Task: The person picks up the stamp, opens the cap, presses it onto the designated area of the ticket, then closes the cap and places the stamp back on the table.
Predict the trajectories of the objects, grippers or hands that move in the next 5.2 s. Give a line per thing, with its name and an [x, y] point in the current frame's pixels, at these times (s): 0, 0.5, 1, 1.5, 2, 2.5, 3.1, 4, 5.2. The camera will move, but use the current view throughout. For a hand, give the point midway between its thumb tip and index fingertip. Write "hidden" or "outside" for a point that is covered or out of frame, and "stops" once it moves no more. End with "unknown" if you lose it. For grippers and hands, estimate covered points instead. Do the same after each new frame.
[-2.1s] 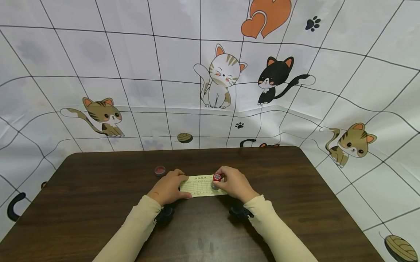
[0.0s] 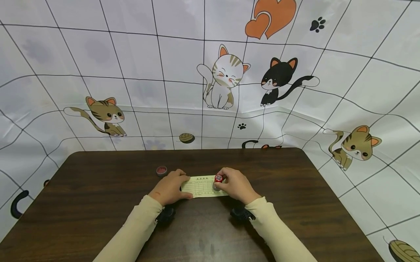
red and grey stamp: [218, 181] [218, 181] [217, 181] [218, 181] [218, 181] [218, 181] [217, 181] [223, 163] [222, 164]
left hand: [190, 186] [190, 186] [190, 186] [190, 186] [190, 186] [190, 187] [190, 187] [190, 187] [186, 178]
right hand: [213, 182] [213, 182] [213, 182] [213, 183] [212, 183] [212, 183] [212, 183] [218, 163] [221, 166]

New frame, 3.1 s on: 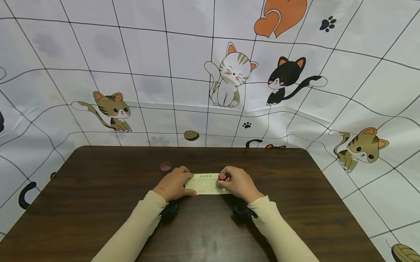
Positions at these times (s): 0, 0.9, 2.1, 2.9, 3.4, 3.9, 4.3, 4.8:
red and grey stamp: [221, 179] [227, 161] [226, 163] [226, 163] [224, 163] [223, 163] [222, 162] [219, 161]
round grey stamp cap: [165, 167] [165, 167] [165, 167] [166, 167] [166, 167] [170, 168] [179, 164] [190, 157]
left hand: [194, 184] [194, 184] [190, 175] [166, 165] [167, 168] [171, 168] [180, 164] [190, 159]
right hand: [216, 181] [222, 161] [225, 164] [225, 164] [223, 165] [222, 165] [221, 164] [219, 163]

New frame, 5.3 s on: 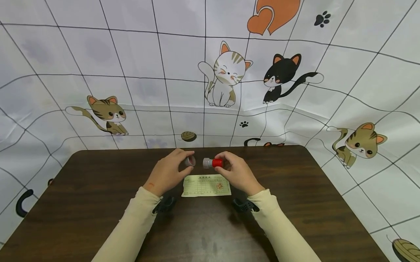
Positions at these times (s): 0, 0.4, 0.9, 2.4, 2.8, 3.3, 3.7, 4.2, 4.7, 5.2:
round grey stamp cap: [190, 161] [191, 163] [195, 164] [199, 166] [198, 168] [199, 165] stops
left hand: [192, 160] [192, 165] [195, 165] stops

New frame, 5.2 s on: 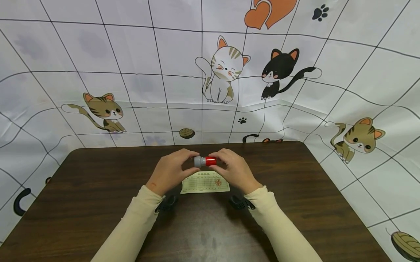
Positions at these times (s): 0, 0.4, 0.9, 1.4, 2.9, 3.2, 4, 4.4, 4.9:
red and grey stamp: [209, 161] [208, 162] [209, 162] [209, 161] [209, 163] [209, 162] [216, 158] [221, 157] [232, 151]
round grey stamp cap: [198, 162] [197, 163] [198, 162] [197, 162] [197, 163] [197, 164] [206, 159] [212, 157] [223, 151]
left hand: [196, 162] [197, 163] [198, 162] [197, 163] [198, 164] [198, 164] [192, 172] [190, 180] [189, 182]
right hand: [208, 162] [207, 162] [207, 162] [207, 163] [207, 164] [207, 163] [214, 158] [220, 157] [230, 151]

